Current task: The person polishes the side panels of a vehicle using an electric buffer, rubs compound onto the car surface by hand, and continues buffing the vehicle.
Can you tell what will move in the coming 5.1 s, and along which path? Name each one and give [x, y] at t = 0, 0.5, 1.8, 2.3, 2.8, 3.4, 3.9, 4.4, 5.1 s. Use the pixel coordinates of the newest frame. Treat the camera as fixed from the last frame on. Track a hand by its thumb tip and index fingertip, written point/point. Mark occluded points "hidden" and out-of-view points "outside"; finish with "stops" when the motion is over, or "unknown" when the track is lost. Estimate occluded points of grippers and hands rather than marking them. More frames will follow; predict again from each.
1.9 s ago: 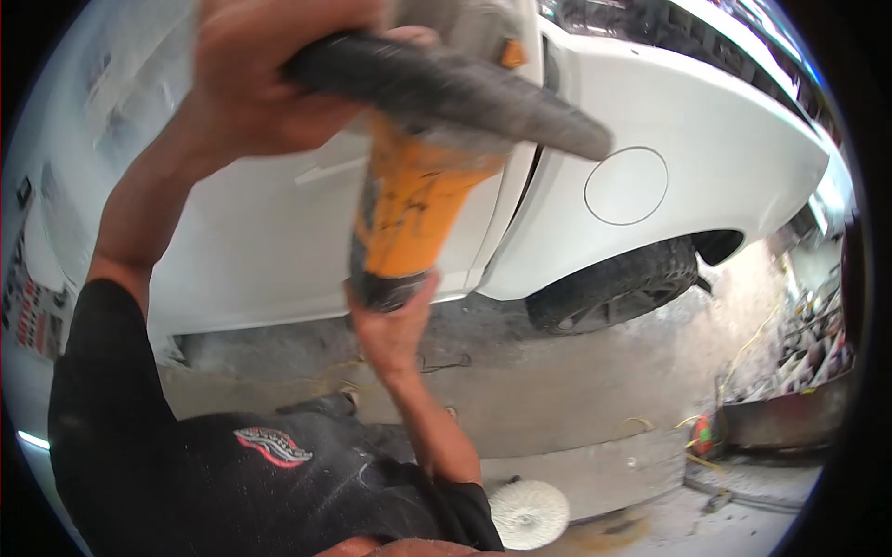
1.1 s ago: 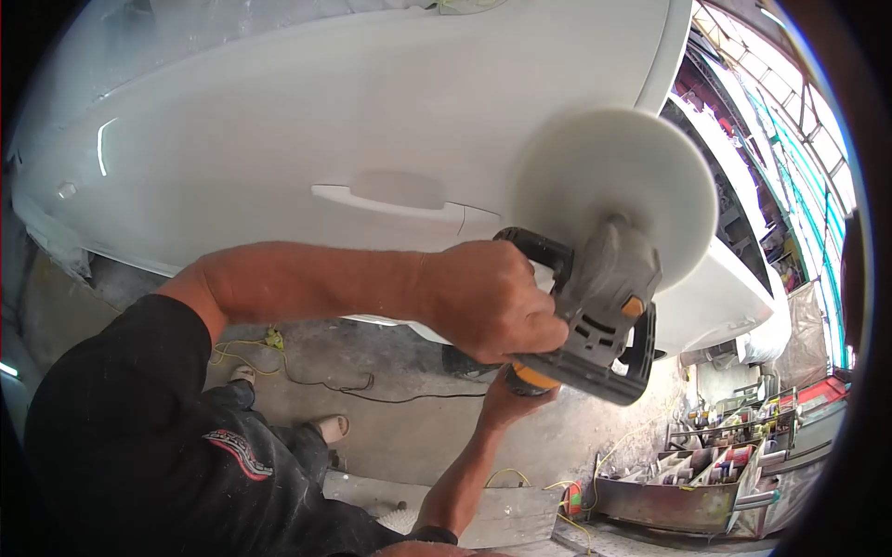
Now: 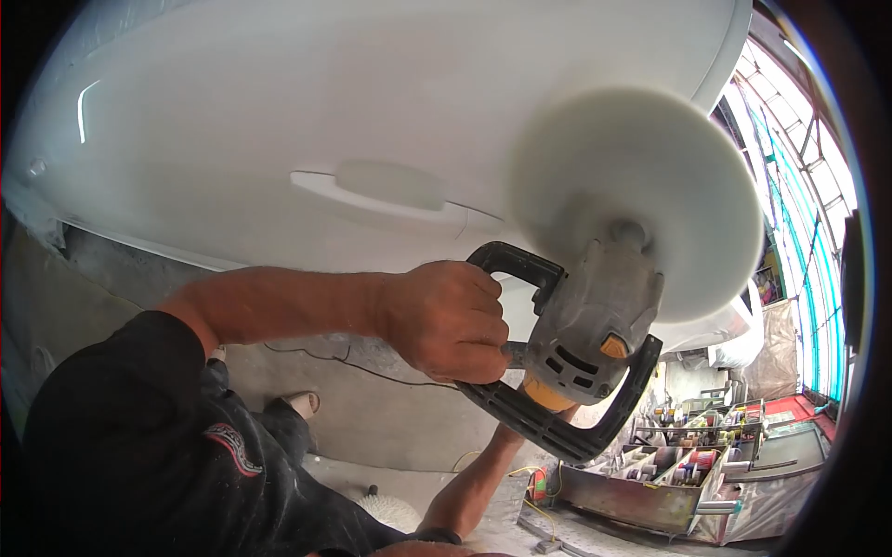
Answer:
orange and grey electric buffer with white pad: [596, 313] [587, 329] [422, 366] [187, 295] [58, 244] [114, 221] [61, 238] [61, 236] [394, 328]
left hand: [483, 361]/[479, 353] [487, 372]/[483, 366] [359, 414]/[351, 402] [127, 356]/[111, 338] [24, 298]/[15, 289] [29, 291]/[19, 279] unknown
right hand: [526, 375]/[566, 380] [529, 404]/[564, 404] [376, 427]/[419, 431] [222, 379]/[247, 360] [113, 328]/[125, 279] [135, 351]/[170, 346] [86, 340]/[109, 323] [79, 349]/[103, 344] [287, 456]/[351, 450]

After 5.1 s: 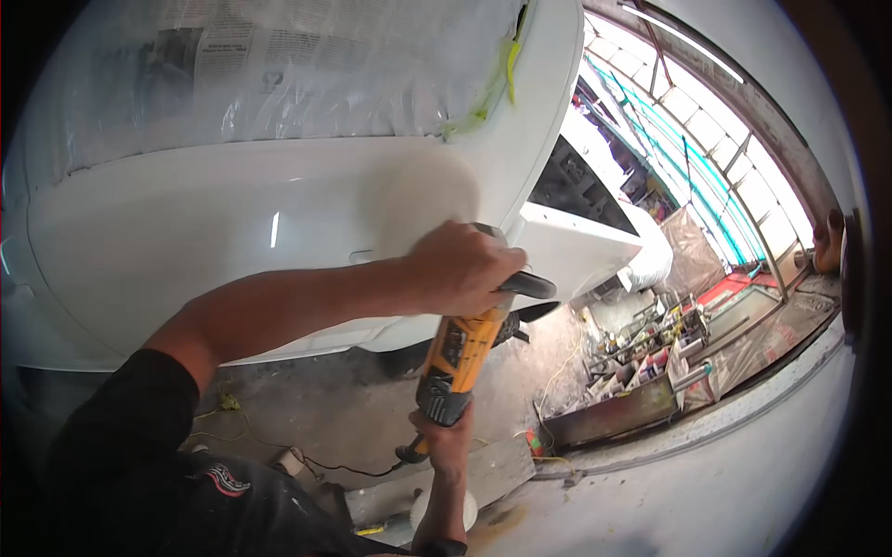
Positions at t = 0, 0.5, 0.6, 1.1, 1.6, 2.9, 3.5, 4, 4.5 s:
orange and grey electric buffer with white pad: [467, 292] [569, 231] [579, 212] [550, 264] [455, 340] [448, 336] [512, 271] [605, 206] [614, 152]
left hand: [500, 292]/[496, 271] [613, 223]/[606, 203] [621, 193]/[619, 175] [587, 253]/[588, 242] [493, 356]/[495, 351] [495, 358]/[501, 353] [550, 300]/[560, 296] [636, 194]/[639, 182] unknown
right hand: [412, 414]/[443, 387] [515, 349]/[530, 330] [525, 328]/[542, 311] [482, 359]/[500, 340] [404, 420]/[416, 402] [408, 419]/[409, 402] [461, 367]/[471, 346] [544, 292]/[555, 266] unknown

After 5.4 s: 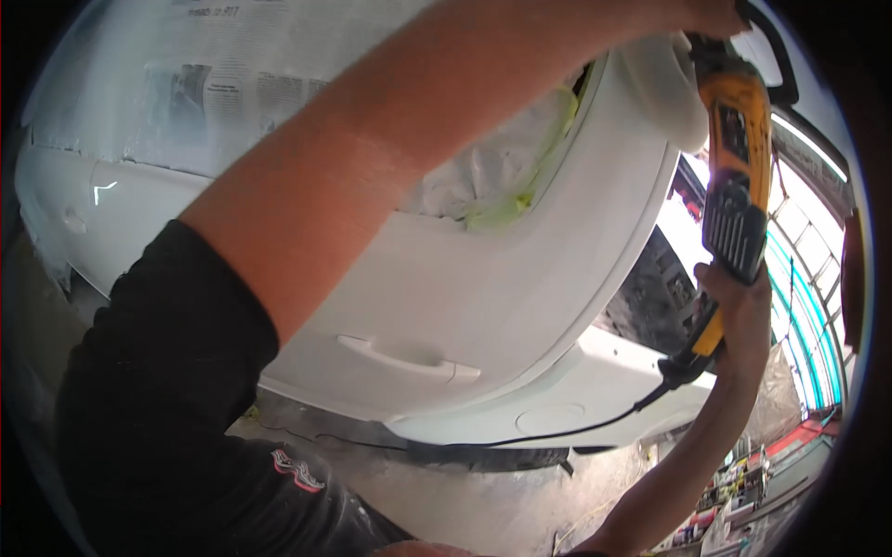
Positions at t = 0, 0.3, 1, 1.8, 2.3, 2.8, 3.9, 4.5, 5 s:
orange and grey electric buffer with white pad: [728, 111] [681, 206] [492, 411] [504, 396] [359, 408] [504, 443] [421, 470] [414, 465] [316, 443]

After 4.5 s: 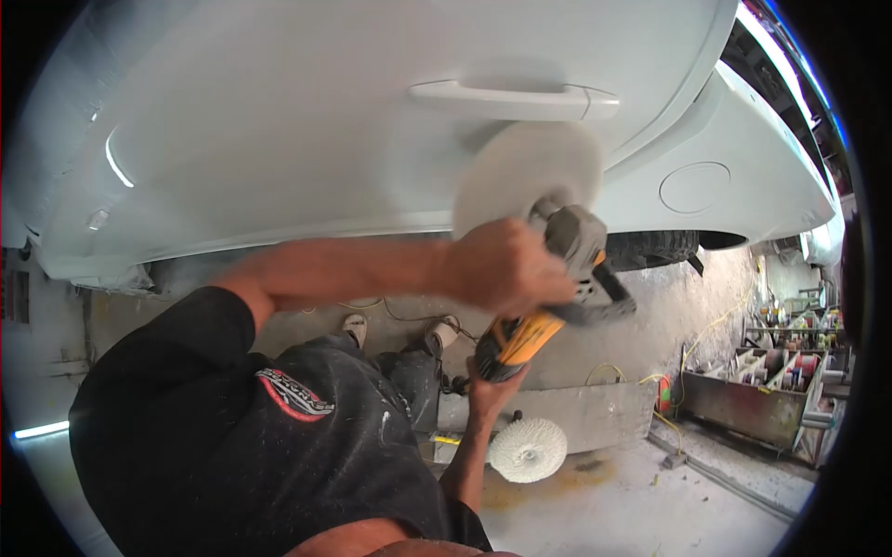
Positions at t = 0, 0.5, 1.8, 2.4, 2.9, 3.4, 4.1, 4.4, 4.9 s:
orange and grey electric buffer with white pad: [555, 258] [422, 260] [541, 257] [549, 248] [295, 256] [276, 253] [164, 269] [135, 268] [230, 282]
left hand: [541, 304]/[541, 298] [363, 302]/[359, 297] [513, 292]/[501, 284] [526, 296]/[511, 286] [214, 312]/[195, 307] [219, 297]/[209, 290] [96, 303]/[88, 300] [83, 301]/[76, 302] [186, 320]/[182, 317]
right hand: [473, 359]/[517, 344] [379, 360]/[436, 348] [492, 366]/[544, 349] [482, 358]/[531, 346] [292, 355]/[332, 341] [257, 347]/[277, 341] [179, 343]/[199, 326] [151, 331]/[175, 310] [212, 345]/[244, 335]

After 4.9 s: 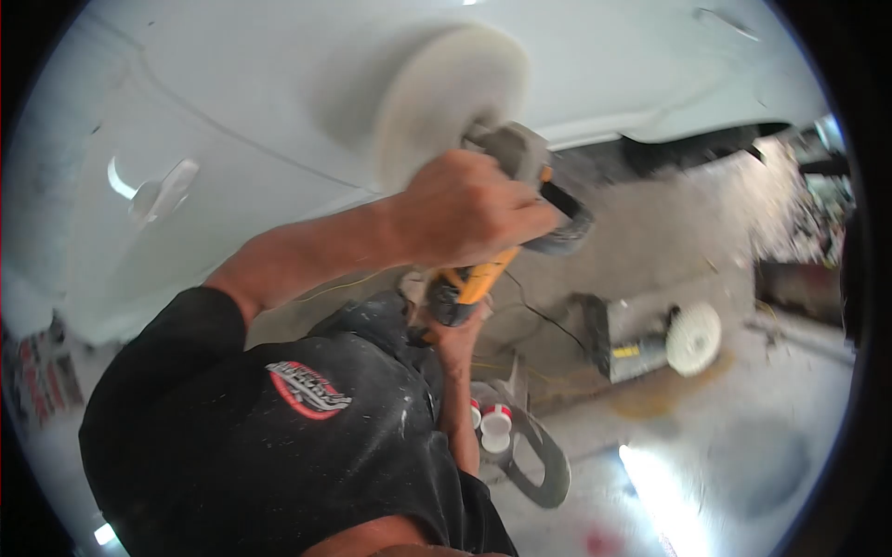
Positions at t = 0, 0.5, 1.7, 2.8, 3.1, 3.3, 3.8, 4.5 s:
orange and grey electric buffer with white pad: [491, 188] [337, 248] [339, 211] [375, 158] [604, 86] [602, 77] [224, 215] [531, 119]
left hand: [505, 230]/[507, 224] [325, 304]/[342, 289] [354, 288]/[339, 280] [350, 280]/[343, 247] [648, 131]/[641, 100] [625, 107]/[624, 79] [186, 322]/[154, 319] [574, 136]/[569, 115]
right hand: [415, 309]/[457, 281] [345, 329]/[369, 294] [358, 305]/[390, 265] [401, 295]/[443, 246] [513, 240]/[563, 210] [518, 237]/[567, 204] [308, 327]/[343, 277] [461, 263]/[497, 242]

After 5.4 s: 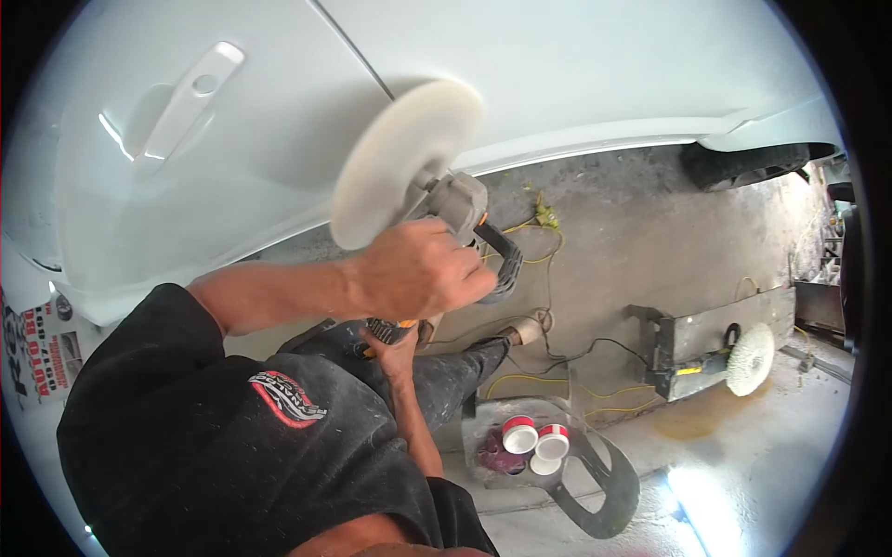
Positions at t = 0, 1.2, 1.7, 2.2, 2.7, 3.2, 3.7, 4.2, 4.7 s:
orange and grey electric buffer with white pad: [432, 230] [507, 254] [483, 273] [462, 289] [459, 293] [458, 287] [478, 254] [457, 237] [568, 199]
left hand: [458, 287]/[452, 284] [470, 279]/[485, 273] unknown
right hand: [361, 330]/[392, 308] [505, 401]/[524, 405] unknown

